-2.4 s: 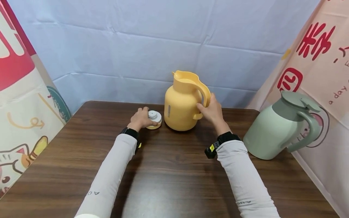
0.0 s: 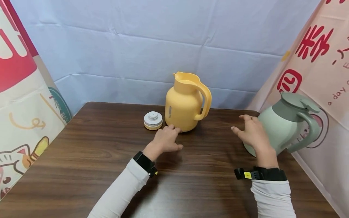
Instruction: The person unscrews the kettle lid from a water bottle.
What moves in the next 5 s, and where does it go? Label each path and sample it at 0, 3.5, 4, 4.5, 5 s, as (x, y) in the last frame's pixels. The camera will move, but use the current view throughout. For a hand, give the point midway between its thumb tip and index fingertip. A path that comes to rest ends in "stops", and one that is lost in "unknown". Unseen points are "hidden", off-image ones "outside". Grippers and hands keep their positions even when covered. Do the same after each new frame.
green thermos kettle: (275, 129) hidden hidden (246, 132) (231, 133)
green kettle lid with lever: (298, 101) hidden hidden (264, 103) (247, 103)
left hand: (186, 138) (201, 144) (189, 145) (181, 143) (173, 141)

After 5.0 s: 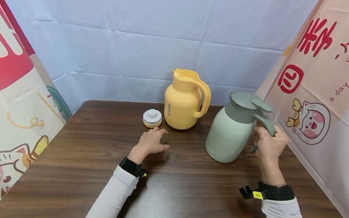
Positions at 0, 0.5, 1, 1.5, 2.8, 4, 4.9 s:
green thermos kettle: (230, 131) (213, 132) (199, 132) (184, 133) (180, 133) stops
green kettle lid with lever: (247, 101) (225, 101) (206, 100) (189, 101) (185, 101) stops
left hand: (172, 140) (160, 140) (149, 140) (142, 142) (142, 142) (164, 114) (187, 101)
right hand: (263, 130) (243, 129) (228, 128) (214, 128) (209, 128) stops

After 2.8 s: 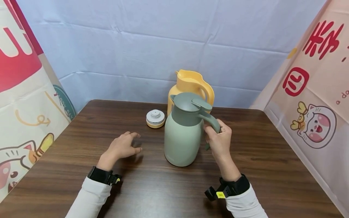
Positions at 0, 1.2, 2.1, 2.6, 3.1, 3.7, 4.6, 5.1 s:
left hand: (145, 142) (168, 114) (190, 102) (201, 103) (205, 104) (204, 101) (207, 99) (200, 94)

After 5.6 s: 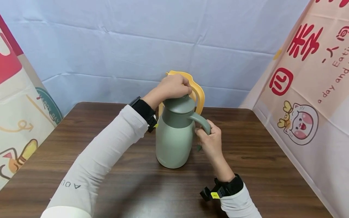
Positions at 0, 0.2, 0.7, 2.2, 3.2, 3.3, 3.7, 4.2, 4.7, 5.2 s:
left hand: (194, 92) (189, 92) (175, 90) (165, 111) (177, 117) (180, 118) (186, 119) (184, 122) (184, 114) (192, 109)

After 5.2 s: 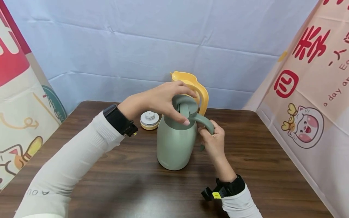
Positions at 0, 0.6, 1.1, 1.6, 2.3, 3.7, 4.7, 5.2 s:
green kettle lid with lever: (183, 106) (185, 106) (186, 105) (187, 104) (187, 103) (183, 106) (186, 103) (185, 95)
left hand: (197, 110) (198, 113) (201, 113) (202, 110) (203, 109) (190, 107) (191, 105) (191, 97)

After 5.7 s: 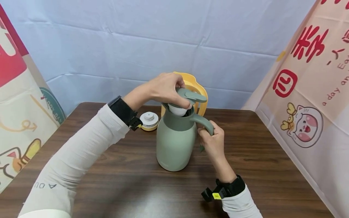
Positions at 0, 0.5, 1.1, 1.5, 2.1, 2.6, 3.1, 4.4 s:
green kettle lid with lever: (183, 98) (180, 96) (163, 95) (153, 99) (144, 110) (140, 119) (136, 128) (135, 151)
left hand: (190, 98) (189, 94) (171, 94) (160, 100) (149, 110) (147, 119) (145, 128) (145, 145)

